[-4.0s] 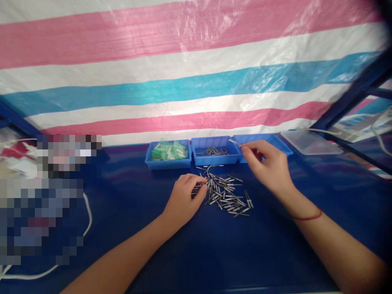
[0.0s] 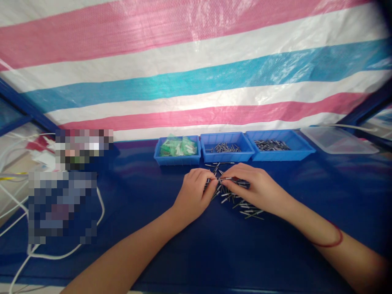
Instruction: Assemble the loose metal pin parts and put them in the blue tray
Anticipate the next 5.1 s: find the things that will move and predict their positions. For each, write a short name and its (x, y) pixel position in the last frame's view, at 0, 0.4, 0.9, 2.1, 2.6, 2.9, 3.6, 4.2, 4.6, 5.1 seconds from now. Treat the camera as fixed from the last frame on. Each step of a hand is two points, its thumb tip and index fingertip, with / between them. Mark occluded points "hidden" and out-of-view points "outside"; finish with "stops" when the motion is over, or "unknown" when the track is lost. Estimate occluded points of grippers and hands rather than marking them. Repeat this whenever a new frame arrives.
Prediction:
metal pin with silver sleeve: hidden hidden hidden hidden hidden (221, 181) (220, 177) (220, 180) (280, 131) hidden
left hand: (216, 183)/(216, 184) (216, 182)/(215, 182) (216, 181)/(216, 182) (224, 197)/(224, 186) (221, 193)/(222, 194) (220, 185)/(219, 184) (222, 186)/(222, 182) (222, 185)/(219, 182) (225, 199)/(225, 191) (222, 187)/(220, 187)
right hand: (226, 184)/(221, 183) (224, 182)/(219, 184) (221, 184)/(215, 188) (278, 137)/(275, 138) (267, 145)/(261, 144) (227, 181)/(223, 177) (226, 180)/(223, 182) (229, 182)/(226, 182) (286, 139)/(285, 141) (245, 162)/(242, 161)

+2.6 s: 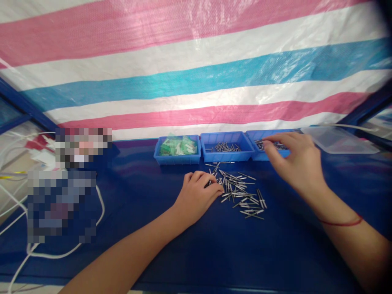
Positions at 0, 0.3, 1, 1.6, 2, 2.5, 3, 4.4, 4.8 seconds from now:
metal pin with silver sleeve: hidden (221, 180) (220, 177) (220, 180) (281, 130) hidden hidden hidden hidden
left hand: (221, 193)/(222, 193) (220, 184)/(219, 184) (222, 185)/(222, 181) (222, 185)/(219, 181) (225, 199)/(225, 191) (222, 186)/(220, 186) (215, 179)/(216, 180) (222, 197)/(223, 194) (228, 202)/(230, 191)
right hand: (268, 144)/(261, 143) (227, 180)/(223, 176) (226, 179)/(223, 182) (230, 181)/(226, 181) (286, 138)/(285, 140) (245, 162)/(243, 160) (227, 177)/(224, 177) (285, 138)/(287, 138) (246, 161)/(244, 165)

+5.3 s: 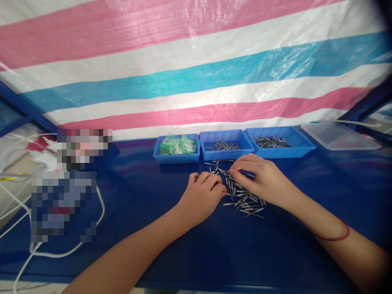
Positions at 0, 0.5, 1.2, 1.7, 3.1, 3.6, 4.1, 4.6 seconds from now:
metal pin with silver sleeve: hidden (219, 175) (218, 178) (272, 130) hidden hidden hidden hidden
metal pin with silver sleeve: hidden hidden hidden hidden (220, 179) (250, 141) hidden hidden
left hand: (225, 193)/(223, 193) (217, 181)/(218, 182) (222, 182)/(220, 181) (229, 202)/(228, 188) (222, 184)/(222, 183) (227, 196)/(225, 180) (223, 194)/(223, 189) (215, 187)/(216, 185)
right hand: (233, 172)/(231, 176) (224, 177)/(221, 175) (225, 179)/(219, 177) (276, 138)/(274, 142) (227, 181)/(218, 180) (262, 148)/(257, 151) (278, 139)/(281, 137) (236, 166)/(234, 168)

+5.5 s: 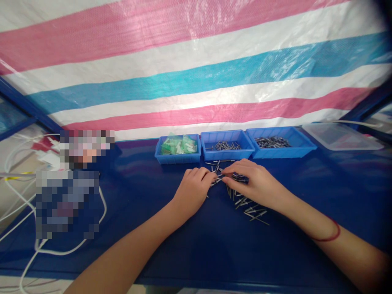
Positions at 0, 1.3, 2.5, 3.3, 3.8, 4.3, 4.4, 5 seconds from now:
metal pin with silver sleeve: hidden hidden hidden (217, 177) (223, 176) (221, 179) (218, 180) (256, 136)
left hand: (214, 182)/(215, 180) (218, 175)/(219, 173) (217, 195)/(212, 183) (212, 175)/(215, 175) (223, 183)/(225, 181) (223, 185)/(221, 184) (222, 184)/(219, 183) (217, 189)/(218, 187)
right hand: (226, 179)/(223, 178) (224, 179)/(220, 178) (244, 158)/(241, 158) (224, 185)/(219, 184) (228, 177)/(229, 179) (229, 180)/(226, 180) (229, 180)/(226, 179) (256, 144)/(252, 148)

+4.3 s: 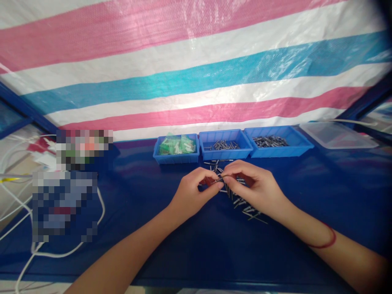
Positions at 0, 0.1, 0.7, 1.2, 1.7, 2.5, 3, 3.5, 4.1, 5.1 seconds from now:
metal pin with silver sleeve: (219, 179) (216, 180) (254, 135) hidden hidden hidden hidden hidden hidden hidden
left hand: (221, 185)/(219, 183) (220, 183)/(217, 182) (215, 188)/(216, 186) (215, 191)/(215, 191) (213, 180)/(215, 183) (213, 174)/(213, 173) (218, 179)/(219, 185) (208, 193)/(210, 187) (198, 198)/(202, 195) (207, 187)/(207, 187)
right hand: (227, 179)/(224, 180) (227, 179)/(224, 179) (254, 144)/(249, 147) (243, 152)/(238, 157) (222, 184)/(218, 188) (222, 179)/(219, 181) (227, 178)/(230, 185) (279, 135)/(278, 135) (252, 149)/(249, 146) (224, 177)/(220, 179)

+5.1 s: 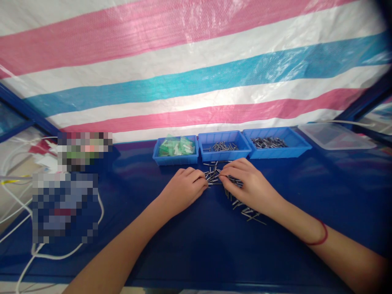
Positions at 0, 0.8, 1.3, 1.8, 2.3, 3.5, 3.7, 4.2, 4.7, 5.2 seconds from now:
metal pin with silver sleeve: hidden (214, 179) (214, 181) (257, 137) hidden hidden hidden hidden hidden hidden
metal pin with silver sleeve: hidden hidden hidden hidden hidden (216, 176) (212, 176) (240, 144) hidden hidden
left hand: (206, 188)/(206, 188) (216, 184)/(217, 183) (216, 186)/(214, 185) (208, 187)/(208, 181) (205, 182)/(205, 184) (216, 182)/(215, 179) (213, 180)/(212, 179) (235, 219)/(231, 196) (240, 225)/(248, 215) (228, 209)/(229, 207)
right hand: (222, 179)/(219, 180) (218, 181)/(217, 182) (220, 183)/(214, 181) (258, 144)/(257, 146) (244, 154)/(242, 154) (223, 176)/(219, 175) (222, 177)/(218, 176) (246, 152)/(241, 154) (259, 143)/(259, 138) (238, 160)/(236, 156)

